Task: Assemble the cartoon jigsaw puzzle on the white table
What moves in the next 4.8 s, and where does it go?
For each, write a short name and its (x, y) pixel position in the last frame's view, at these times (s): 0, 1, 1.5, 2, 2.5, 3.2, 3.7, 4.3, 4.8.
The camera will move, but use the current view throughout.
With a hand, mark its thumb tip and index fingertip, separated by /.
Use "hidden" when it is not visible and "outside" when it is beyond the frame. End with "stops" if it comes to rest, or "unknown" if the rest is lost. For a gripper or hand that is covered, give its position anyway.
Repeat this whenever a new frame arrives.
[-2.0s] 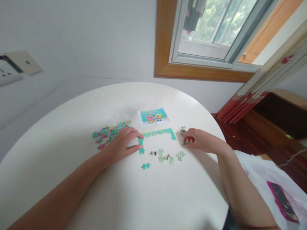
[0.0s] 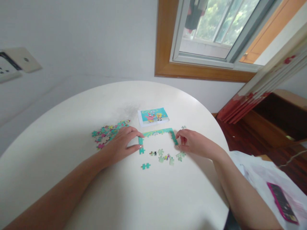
teal puzzle piece with two tabs: (146, 166) (146, 166) (146, 166) (146, 166) (146, 168) (153, 161) stops
right hand: (178, 147)/(176, 141) (183, 142)/(178, 145) (184, 142)/(179, 145) (164, 153)/(159, 153) (152, 170)/(150, 167) (168, 149)/(161, 149) (168, 147)/(163, 147) (163, 152)/(161, 146) (165, 147)/(162, 146)

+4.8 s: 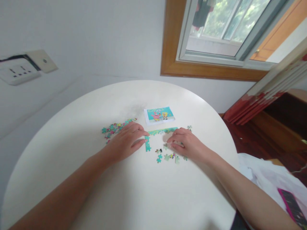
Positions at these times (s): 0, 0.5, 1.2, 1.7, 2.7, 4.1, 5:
pale green corner puzzle piece: (177, 160) (177, 160) (177, 160) (177, 160) (178, 160) (148, 153) (148, 155)
left hand: (145, 140)/(148, 137) (149, 144)/(153, 143) (149, 145)/(155, 145) (147, 143)/(152, 142) (147, 142)/(152, 141) (145, 144)/(150, 143) (145, 145)/(151, 143)
right hand: (171, 146)/(167, 145) (192, 132)/(187, 134) (196, 149)/(193, 150) (193, 152)/(188, 151) (183, 162)/(177, 160) (152, 153)/(147, 153) (150, 168)/(147, 157)

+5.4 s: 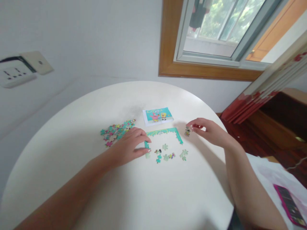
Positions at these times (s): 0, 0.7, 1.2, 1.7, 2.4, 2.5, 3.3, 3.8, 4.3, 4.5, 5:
pale green puzzle piece: (165, 147) (165, 147) (165, 147) (165, 147) (165, 147) (165, 147) (167, 149) (169, 152) (173, 158) (177, 158) (177, 158)
pale green puzzle piece: (186, 152) (186, 152) (190, 153) hidden hidden hidden (196, 142) stops
pale green puzzle piece: (183, 157) (183, 157) (183, 157) (183, 157) (177, 153) (179, 150) hidden hidden hidden hidden hidden
purple and yellow puzzle piece: (172, 156) (172, 156) (172, 156) (172, 156) (172, 156) (172, 156) (172, 156) (176, 161) (179, 166) stops
right hand: (193, 128)/(187, 128) (192, 154)/(188, 153) (195, 154)/(191, 155) (194, 154)/(183, 155) (178, 154)/(181, 152) (176, 150)/(175, 147) (173, 152)/(165, 150) (176, 156)/(173, 160) (174, 158)/(173, 161) (167, 163)/(168, 156) (172, 162)/(168, 156)

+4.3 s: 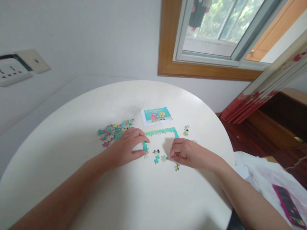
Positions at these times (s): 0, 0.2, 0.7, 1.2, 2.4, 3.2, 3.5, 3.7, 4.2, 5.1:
pale green puzzle piece: (171, 158) (175, 159) (175, 159) (175, 159) (175, 159) (175, 159) (175, 159) (175, 159) (175, 159) (171, 166)
pale green puzzle piece: (164, 158) (164, 159) (167, 157) (182, 146) (181, 146) (182, 146) (182, 146) (182, 147) hidden hidden
right hand: (172, 158)/(171, 161) (165, 164)/(166, 156) (170, 162)/(166, 156) (188, 150)/(183, 147) (187, 149)/(182, 144) (191, 146)/(184, 150) (189, 146)/(183, 151) (190, 146)/(183, 152) (182, 150)/(179, 154) (174, 159)/(171, 164)

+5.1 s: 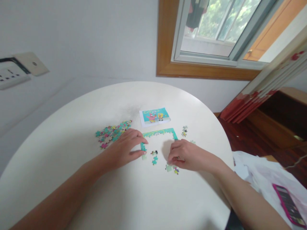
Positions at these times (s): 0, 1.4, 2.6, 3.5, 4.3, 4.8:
pale green puzzle piece: (193, 142) (193, 142) (193, 145) (175, 146) (179, 161) (180, 161)
pale green puzzle piece: (175, 153) (175, 153) (175, 153) (175, 153) (175, 153) (168, 156)
left hand: (143, 150)/(147, 144) (146, 151)/(154, 154) (150, 153)/(159, 152) (166, 170)/(175, 166) (162, 162)/(169, 160) (165, 156)/(164, 154)
right hand: (172, 160)/(169, 165) (195, 127)/(188, 125) (197, 146)/(196, 144) (178, 146)/(179, 147) (180, 157)/(178, 160) (185, 136)/(183, 139)

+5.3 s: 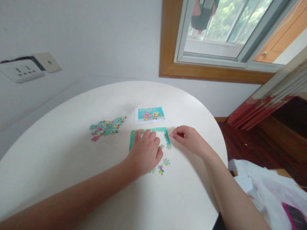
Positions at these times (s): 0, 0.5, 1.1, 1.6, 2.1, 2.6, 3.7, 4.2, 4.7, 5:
pale green puzzle piece: (153, 170) (153, 170) (153, 170) (153, 170) (153, 170) (153, 170) (152, 170) (152, 167) (153, 162) (154, 159)
left hand: (161, 147)/(157, 148) (152, 143)/(152, 144) (154, 149)/(158, 142) (160, 150)/(160, 146) (165, 150)/(163, 146) (161, 149)/(165, 146) (135, 157)/(144, 156) (129, 150)/(137, 150) (137, 156)/(142, 154) (140, 154)/(147, 155)
right hand: (173, 135)/(172, 139) (163, 147)/(161, 146) (177, 138)/(170, 139) (177, 143)/(172, 146) (177, 146)/(173, 148) (176, 146)/(172, 147) (160, 172)/(151, 172) (157, 168)/(152, 167) (156, 164)/(154, 162) (156, 163)/(154, 159)

